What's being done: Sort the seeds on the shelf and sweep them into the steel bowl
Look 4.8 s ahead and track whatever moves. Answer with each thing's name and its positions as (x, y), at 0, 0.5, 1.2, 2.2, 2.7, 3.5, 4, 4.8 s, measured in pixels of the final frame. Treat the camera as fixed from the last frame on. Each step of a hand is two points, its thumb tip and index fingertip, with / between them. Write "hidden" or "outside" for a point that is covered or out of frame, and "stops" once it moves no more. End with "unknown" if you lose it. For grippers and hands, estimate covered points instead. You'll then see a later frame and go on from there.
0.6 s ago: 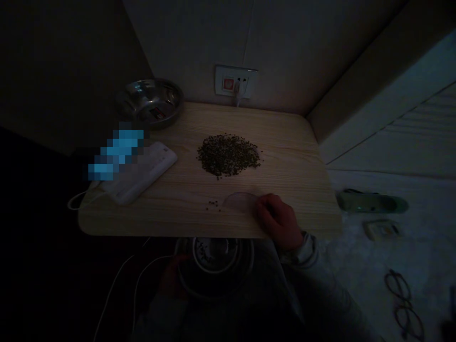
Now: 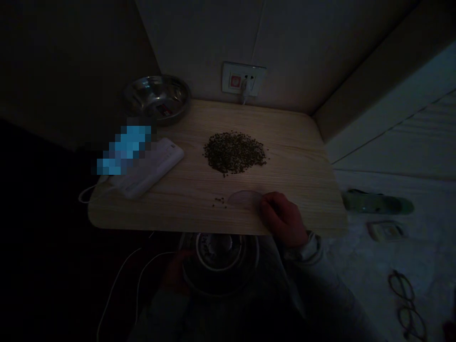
clear plastic protractor: (246, 199) (241, 198) (234, 200) (223, 212) (222, 219) (238, 191) (239, 195) (236, 197)
right hand: (263, 204)/(261, 205) (259, 204)/(256, 205) (252, 206)/(249, 208) (240, 213)/(238, 213) (239, 220)/(238, 219) (256, 201)/(253, 198) (256, 202)/(251, 201) (254, 203)/(250, 202)

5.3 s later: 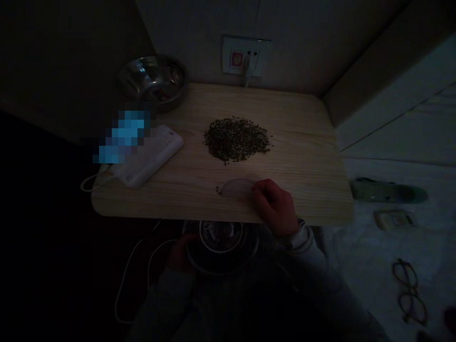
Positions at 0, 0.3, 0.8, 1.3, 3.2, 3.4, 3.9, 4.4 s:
clear plastic protractor: (239, 188) (243, 185) (240, 187) (237, 187) (238, 183) (238, 183) (241, 187) (246, 178)

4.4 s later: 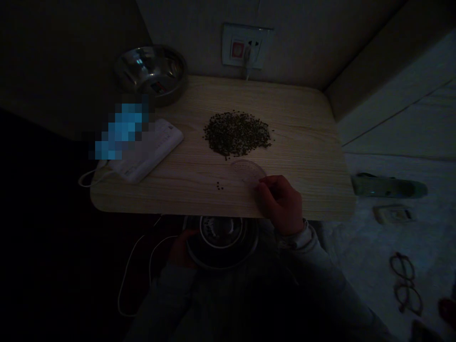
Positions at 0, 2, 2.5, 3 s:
clear plastic protractor: (247, 173) (229, 173) (223, 178) (222, 183)
left hand: (198, 231)/(200, 231) (192, 218)/(197, 212) (197, 217)/(200, 211) (197, 226)/(198, 228)
right hand: (261, 188)/(260, 186) (249, 179)/(239, 178) (242, 180)/(234, 180) (239, 185)/(232, 184)

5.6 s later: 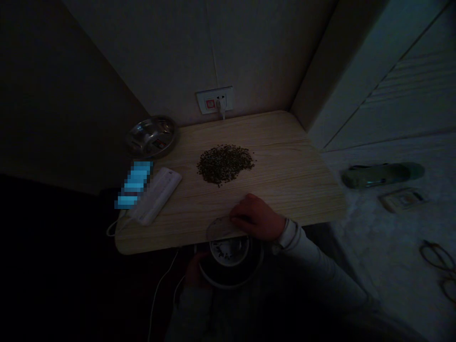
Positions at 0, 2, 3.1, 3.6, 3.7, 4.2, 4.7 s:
clear plastic protractor: (222, 228) (219, 206) (222, 213) (222, 216) (222, 217) (223, 222) (223, 227)
small cluster of dark seeds: (216, 216) (216, 216) (220, 222) (221, 225) (221, 226) (221, 231) (222, 237)
right hand: (233, 222)/(231, 221) (235, 208)/(232, 209) (234, 209)/(232, 210) (234, 211)/(231, 212) (234, 211)/(232, 213) (234, 215)/(232, 216) (233, 220)/(232, 221)

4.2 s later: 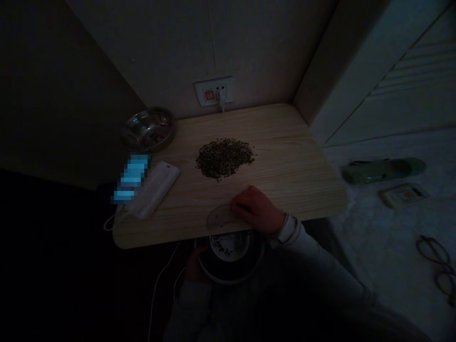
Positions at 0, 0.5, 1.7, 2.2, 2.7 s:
clear plastic protractor: (222, 217) (222, 222) (218, 208) (219, 221) (221, 224)

